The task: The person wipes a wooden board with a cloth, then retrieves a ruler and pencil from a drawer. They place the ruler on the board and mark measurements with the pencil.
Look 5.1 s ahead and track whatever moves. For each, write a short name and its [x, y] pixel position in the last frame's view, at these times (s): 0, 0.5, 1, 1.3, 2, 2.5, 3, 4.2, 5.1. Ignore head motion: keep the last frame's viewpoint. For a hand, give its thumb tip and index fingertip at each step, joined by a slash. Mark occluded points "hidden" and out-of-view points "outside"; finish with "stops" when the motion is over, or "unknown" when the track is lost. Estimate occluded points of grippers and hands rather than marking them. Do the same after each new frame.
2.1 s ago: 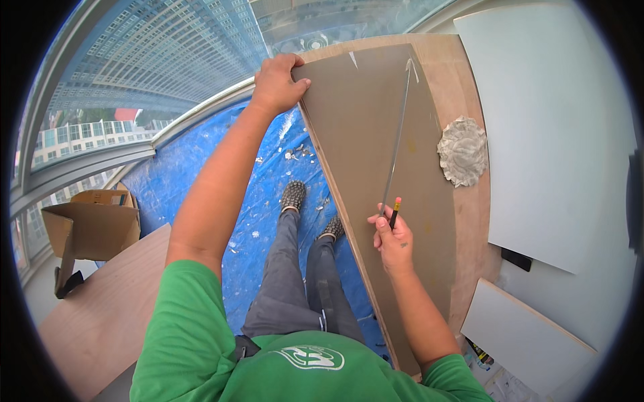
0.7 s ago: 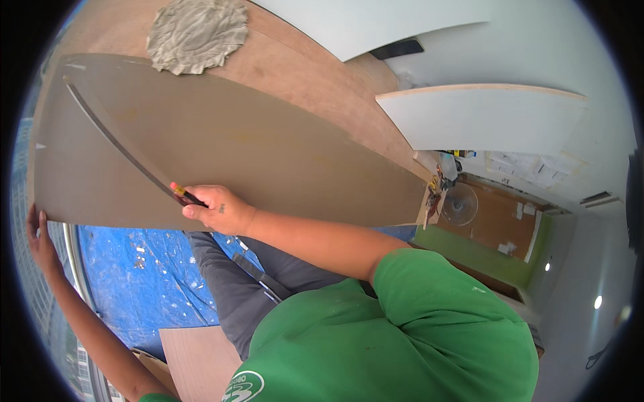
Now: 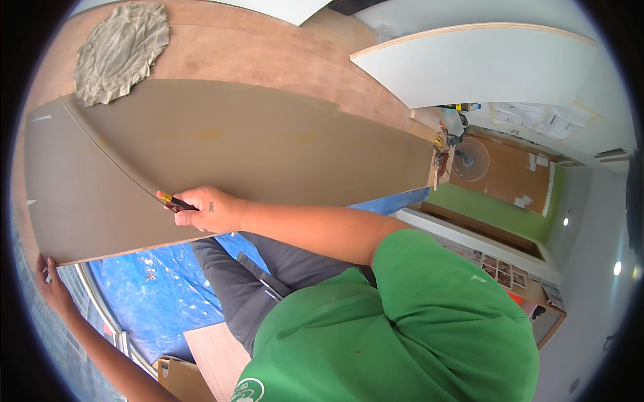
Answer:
steel ruler: [109, 156] [116, 151] [119, 145] [96, 166] [83, 222] [83, 236] [87, 234] [90, 237] [86, 233]
black pencil with eraser: [178, 202] [192, 194] [192, 190] [181, 202] [153, 225] [156, 222] [155, 217] [153, 218] [155, 213]
left hand: [47, 259]/[40, 254] [54, 255]/[44, 251] [54, 255]/[46, 249] [55, 253]/[46, 248] [52, 258]/[45, 251] [44, 252]/[40, 243] [42, 248]/[45, 245] [42, 252]/[46, 250] [43, 246]/[49, 246]
right hand: [176, 220]/[171, 214] [184, 212]/[177, 200] [185, 211]/[180, 197] [173, 221]/[167, 203] [154, 231]/[138, 215] [161, 229]/[145, 214] [165, 231]/[151, 215] [159, 234]/[151, 221] [161, 231]/[155, 217]

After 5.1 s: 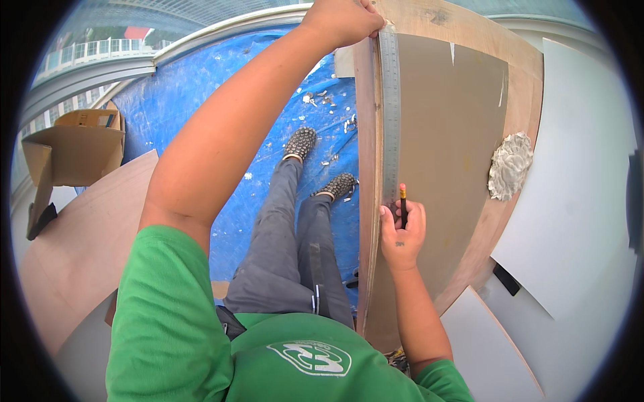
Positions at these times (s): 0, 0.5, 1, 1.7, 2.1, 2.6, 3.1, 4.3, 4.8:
steel ruler: [391, 116] [392, 116] [392, 115] [392, 116] [392, 125] [389, 132] [390, 141] [392, 127] [390, 118]
left hand: [378, 24]/[368, 29] [379, 22]/[370, 26] [380, 22]/[369, 26] [378, 20]/[367, 21] [382, 107]/[399, 106] [377, 104]/[397, 105] [380, 108]/[395, 105] [374, 116]/[400, 114] [389, 132]/[398, 107]

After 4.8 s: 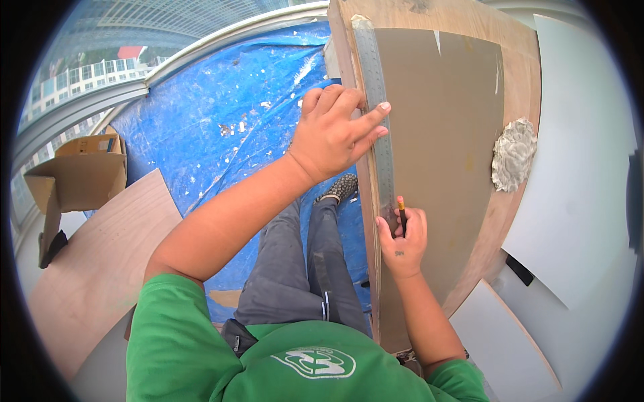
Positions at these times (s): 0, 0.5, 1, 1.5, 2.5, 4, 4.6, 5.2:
steel ruler: [380, 119] [379, 120] [379, 127] [376, 133] [381, 119] [387, 115] stops
black pencil with eraser: [402, 217] [402, 217] [400, 215] [397, 213] [412, 221] [402, 33] [401, 31] [513, 133]
left hand: [379, 134]/[385, 108] [378, 129]/[365, 98] [378, 140]/[379, 111] [381, 168]/[377, 108] [387, 171]/[381, 112] [392, 177]/[391, 120] unknown
right hand: [379, 220]/[398, 210] [378, 219]/[399, 210] [377, 218]/[397, 209] [376, 218]/[396, 209] [398, 220]/[401, 214] [369, 46]/[391, 34] [371, 45]/[390, 35] [534, 119]/[500, 104]

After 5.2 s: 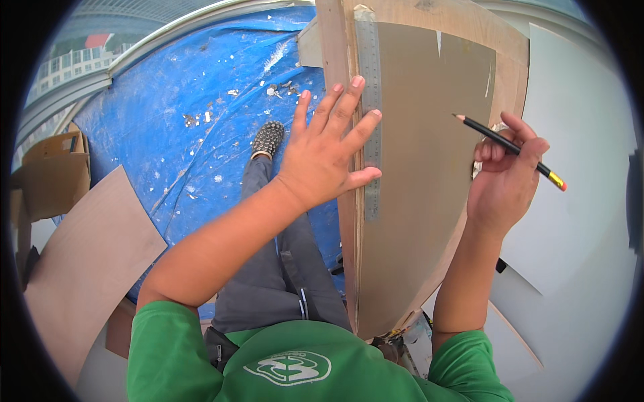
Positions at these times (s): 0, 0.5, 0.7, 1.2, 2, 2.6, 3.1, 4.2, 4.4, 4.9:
steel ruler: [372, 111] [359, 127] [357, 129] [354, 130] [354, 128] [355, 120] [354, 115] [356, 113] [355, 112] [359, 118]
black pencil with eraser: [508, 147] [424, 241] [407, 251] [394, 249] [393, 235] [402, 173] [407, 111] [412, 88] [409, 68] [411, 179]
left hand: [372, 174]/[375, 114] [361, 165]/[360, 111] [357, 163]/[358, 111] [352, 159]/[357, 110] [352, 161]/[359, 113] [356, 166]/[359, 114] [357, 169]/[360, 118] stops
right hand: [531, 137]/[498, 116] [422, 242]/[425, 232] [400, 251]/[408, 241] [389, 250]/[394, 239] [385, 236]/[393, 225] [395, 171]/[402, 157] [398, 108]/[406, 95] [404, 81]/[407, 68] [400, 65]/[402, 54] [403, 177]/[407, 165]

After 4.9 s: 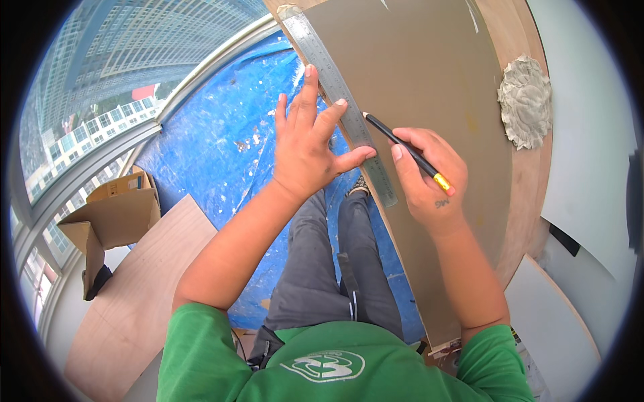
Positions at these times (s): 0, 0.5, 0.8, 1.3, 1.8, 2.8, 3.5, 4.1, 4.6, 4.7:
black pencil with eraser: [409, 151] [428, 233] [437, 239] [428, 235] [416, 205] [369, 85] [348, 39] [419, 213] [453, 253] [455, 254]
left hand: [369, 154]/[344, 101] [362, 150]/[337, 99] [363, 151]/[334, 99] [361, 151]/[335, 98] [361, 150]/[335, 99] [360, 151]/[340, 102] [367, 153]/[341, 104] [363, 151]/[338, 101] [356, 138]/[318, 113] [351, 138]/[320, 123]
right hand: [398, 150]/[399, 136] [423, 234]/[426, 222] [430, 240]/[437, 227] [420, 237]/[427, 224] [409, 210]/[416, 198] [358, 86]/[364, 73] [334, 42]/[340, 34] [413, 211]/[420, 203] [446, 255]/[453, 247] [449, 256]/[455, 248]

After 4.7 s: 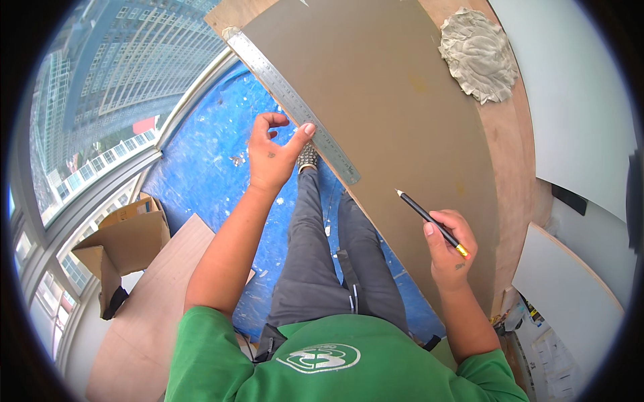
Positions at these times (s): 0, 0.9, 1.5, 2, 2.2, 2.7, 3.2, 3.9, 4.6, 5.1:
steel ruler: [297, 106] [300, 101] [282, 121] [380, 238] [386, 227] [371, 195] [378, 206] [387, 225] [382, 216] [379, 212]
black pencil with eraser: [434, 223] [421, 237] [436, 264] [482, 287] [482, 283] [432, 254] [425, 246] stops
left hand: [310, 127]/[283, 120] [235, 35]/[234, 48] [199, 68]/[204, 62] [320, 183]/[320, 173] [332, 181]/[332, 173] [320, 140]/[317, 133] [321, 135]/[314, 126] [356, 203]/[368, 193] [348, 191]/[358, 182] [324, 158]/[337, 142]
right hand: [427, 226]/[432, 217] [414, 239]/[418, 230] [431, 266]/[434, 257] [480, 288]/[482, 281] [481, 285]/[481, 276] [409, 266]/[417, 262] [399, 255]/[403, 254] stops

